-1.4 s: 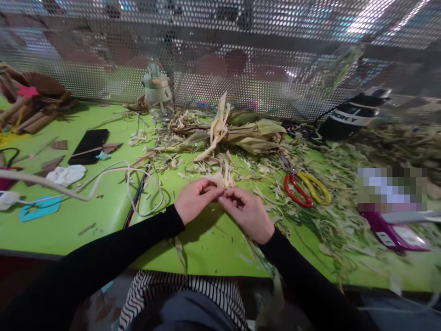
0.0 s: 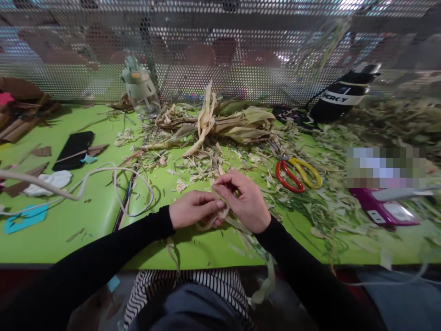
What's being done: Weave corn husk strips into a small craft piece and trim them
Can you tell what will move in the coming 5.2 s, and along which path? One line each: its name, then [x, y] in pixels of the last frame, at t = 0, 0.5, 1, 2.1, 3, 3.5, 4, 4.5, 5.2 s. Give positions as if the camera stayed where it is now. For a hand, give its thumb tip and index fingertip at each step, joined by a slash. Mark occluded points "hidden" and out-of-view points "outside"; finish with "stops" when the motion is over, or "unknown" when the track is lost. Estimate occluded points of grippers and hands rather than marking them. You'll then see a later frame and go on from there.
woven corn husk strip piece: [220, 202] [215, 189] [211, 182] [208, 180] [212, 185] [211, 183] stops
left hand: [231, 205]/[223, 218] [219, 183]/[214, 193] [212, 175]/[214, 183] [208, 172]/[211, 174] [215, 187]/[210, 185] [212, 180]/[212, 186] [210, 175]/[212, 179] [217, 187]/[210, 183] [217, 187]/[208, 182]
right hand: [215, 185]/[215, 187] [217, 182]/[217, 185] [227, 175]/[226, 172] [210, 191]/[215, 202] [214, 183]/[215, 187] [213, 186]/[218, 193] [216, 183]/[220, 190] [216, 183]/[215, 186] [217, 182]/[215, 181]

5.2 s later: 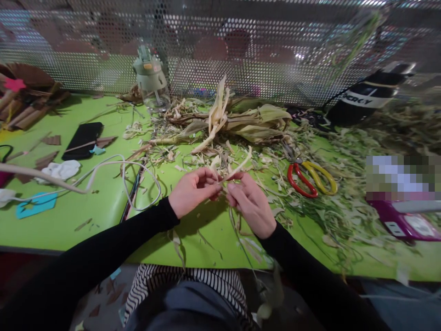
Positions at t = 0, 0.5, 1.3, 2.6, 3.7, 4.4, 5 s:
woven corn husk strip piece: [224, 181] [226, 188] [231, 193] [220, 183] [222, 183] [214, 176] [221, 185]
left hand: [228, 188]/[218, 181] [230, 201]/[224, 196] [234, 205]/[232, 211] [221, 180]/[219, 179] [219, 187]/[218, 184] [217, 169]/[209, 171] [225, 191]/[221, 190]
right hand: [228, 182]/[226, 181] [223, 184]/[226, 185] [224, 186]/[227, 189] [216, 195]/[218, 204] [227, 188]/[225, 186] [209, 196]/[214, 186] [227, 185]/[227, 185]

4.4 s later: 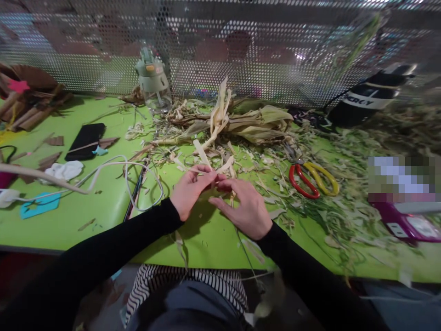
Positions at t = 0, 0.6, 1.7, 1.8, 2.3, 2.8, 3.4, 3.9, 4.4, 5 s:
woven corn husk strip piece: [216, 177] [223, 186] [225, 185] [222, 182] [220, 186] [226, 191] stops
left hand: [219, 170]/[211, 172] [227, 192]/[223, 191] [227, 188]/[224, 191] [224, 182]/[223, 185] [231, 192]/[223, 192] [226, 198]/[224, 206] [228, 194]/[227, 201] [227, 200]/[231, 196] [229, 196]/[231, 197] [227, 192]/[233, 196]
right hand: [211, 197]/[216, 187] [229, 186]/[229, 186] [227, 185]/[231, 181] [226, 186]/[231, 182] [226, 190]/[217, 185] [225, 188]/[223, 183] [230, 191]/[226, 189] [231, 192]/[229, 193] [233, 195]/[231, 197] [226, 198]/[225, 196]

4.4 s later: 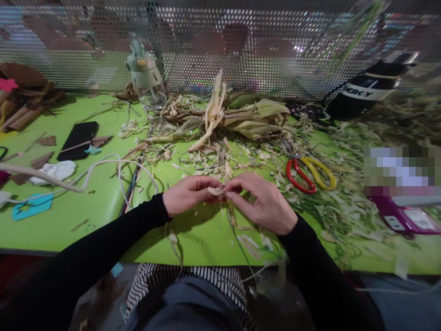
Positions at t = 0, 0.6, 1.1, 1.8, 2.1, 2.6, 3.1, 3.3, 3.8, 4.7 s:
woven corn husk strip piece: [220, 191] [218, 189] [220, 189] [221, 187] [221, 185] [220, 183] [217, 188] [219, 186] [219, 182] [225, 186]
left hand: [224, 192]/[226, 194] [221, 188]/[228, 192] [224, 190]/[229, 193] [224, 189]/[219, 187] [222, 184]/[217, 186] [216, 180]/[209, 183] [219, 190]/[222, 184] [221, 188]/[220, 183] [221, 182]/[221, 175] [226, 196]/[220, 182]
right hand: [227, 191]/[226, 193] [220, 195]/[220, 193] [226, 191]/[221, 193] [223, 186]/[223, 188] [218, 193]/[214, 173] [227, 184]/[226, 181] [218, 193]/[213, 182] [222, 188]/[225, 182] [224, 186]/[223, 187] [225, 182]/[227, 187]

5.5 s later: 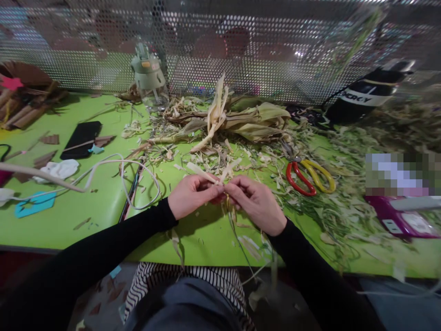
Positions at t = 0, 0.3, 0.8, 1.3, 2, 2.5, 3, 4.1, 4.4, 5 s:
woven corn husk strip piece: [223, 186] [223, 187] [226, 197] [227, 200] [223, 197] [227, 196] [222, 190] stops
left hand: [230, 189]/[224, 190] [227, 185]/[220, 185] [231, 202]/[225, 208] [234, 210]/[226, 222] [226, 188]/[226, 206] [228, 196]/[221, 192] [227, 194]/[218, 190] [222, 185]/[218, 188] [219, 181]/[216, 186] [226, 193]/[223, 184]
right hand: [225, 184]/[226, 193] [232, 183]/[240, 196] [225, 188]/[222, 180] [224, 189]/[224, 193] [232, 187]/[239, 197] [233, 187]/[239, 197] [225, 190]/[227, 190] [226, 187]/[229, 189] [223, 189]/[225, 191] [225, 186]/[225, 191]

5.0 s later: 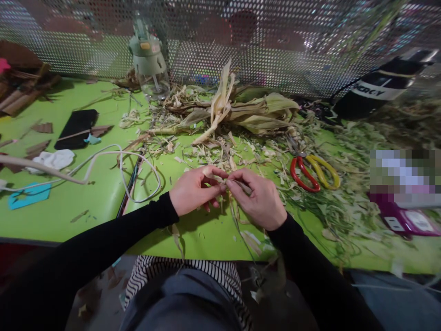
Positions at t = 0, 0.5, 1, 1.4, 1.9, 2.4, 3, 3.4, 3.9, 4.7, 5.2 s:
woven corn husk strip piece: [224, 184] [227, 181] [230, 183] [220, 171] [226, 171] [220, 174] [219, 185] [226, 189] [230, 191] [226, 177] [228, 181]
left hand: [231, 188]/[227, 179] [226, 180]/[223, 182] [230, 183]/[225, 182] [219, 167]/[221, 163] [226, 173]/[225, 166] [220, 167]/[224, 170] [232, 195]/[225, 199] [234, 200]/[231, 203] [234, 191]/[230, 202] [227, 176]/[226, 179] [228, 177]/[225, 177]
right hand: [229, 181]/[229, 186] [231, 178]/[230, 182] [230, 174]/[231, 176] [221, 184]/[227, 175] [226, 177]/[225, 170] [222, 187]/[219, 188] [221, 183]/[219, 177] [222, 182]/[223, 185] [226, 178]/[225, 176] [227, 180]/[231, 176] [236, 176]/[240, 184]

